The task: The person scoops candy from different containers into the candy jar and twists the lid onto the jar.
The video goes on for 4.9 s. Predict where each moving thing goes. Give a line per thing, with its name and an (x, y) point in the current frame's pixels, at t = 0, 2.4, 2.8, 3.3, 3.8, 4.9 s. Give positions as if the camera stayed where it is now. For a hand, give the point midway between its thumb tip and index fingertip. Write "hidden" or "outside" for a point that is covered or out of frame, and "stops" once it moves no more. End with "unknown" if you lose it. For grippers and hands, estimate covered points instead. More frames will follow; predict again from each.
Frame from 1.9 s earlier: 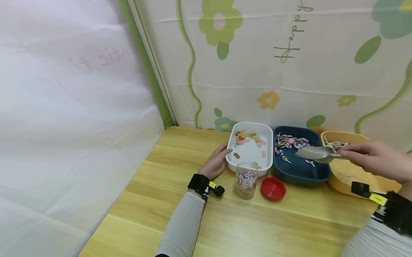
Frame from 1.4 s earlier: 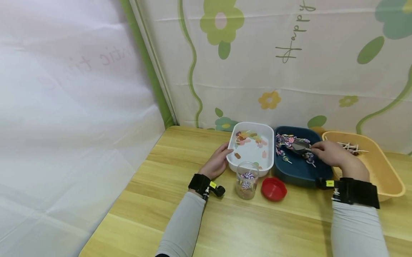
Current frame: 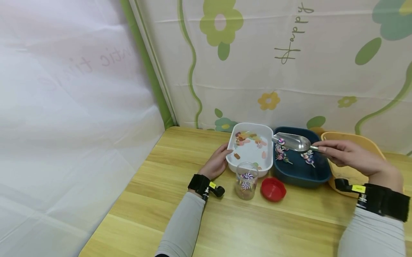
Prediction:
metal scoop: (297, 143) (293, 154) (294, 159) (303, 155) (305, 149) (278, 168)
right hand: (321, 150) (310, 158) (310, 162) (322, 161) (325, 155) (297, 168)

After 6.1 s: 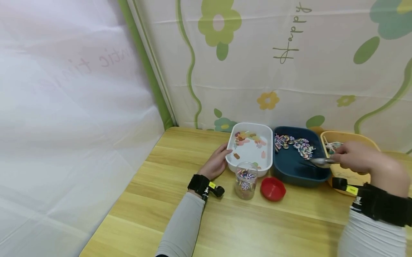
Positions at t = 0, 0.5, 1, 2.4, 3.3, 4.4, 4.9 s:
metal scoop: hidden hidden (295, 146) (292, 147) (282, 164) (290, 163) (322, 156)

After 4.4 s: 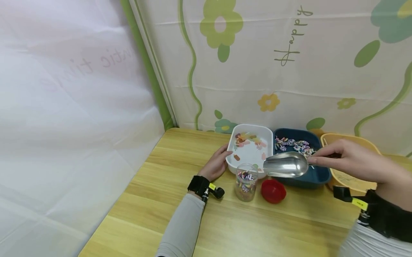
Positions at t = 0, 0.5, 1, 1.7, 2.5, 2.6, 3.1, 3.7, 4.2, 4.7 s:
metal scoop: (291, 165) (322, 158) (312, 166) (293, 159) (308, 152) (305, 151) (293, 151) (281, 164) (282, 169) (290, 165)
right hand: (314, 163) (347, 161) (333, 168) (310, 160) (331, 159) (329, 156) (316, 152) (305, 162) (303, 165) (314, 162)

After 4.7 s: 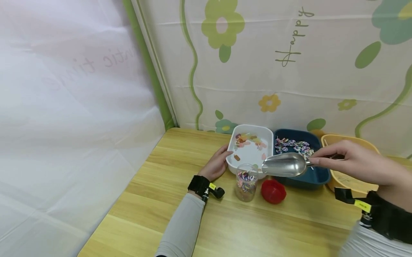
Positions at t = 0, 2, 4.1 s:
metal scoop: (290, 165) (356, 161) (343, 158)
right hand: (314, 163) (374, 169) (358, 172)

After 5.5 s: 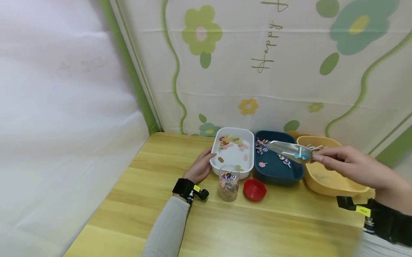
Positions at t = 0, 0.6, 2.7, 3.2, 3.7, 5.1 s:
metal scoop: (296, 153) (264, 172) hidden (314, 157) hidden (305, 148)
right hand: (318, 162) (282, 174) unknown

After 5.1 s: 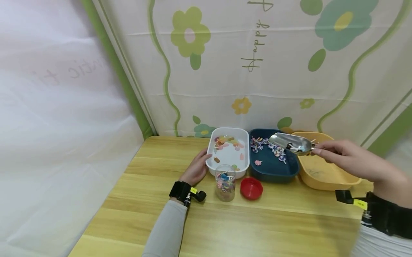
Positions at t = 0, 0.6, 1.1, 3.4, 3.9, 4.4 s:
metal scoop: (297, 145) (258, 166) (257, 170) hidden (322, 150) (333, 149)
right hand: (317, 155) (277, 169) (275, 172) unknown

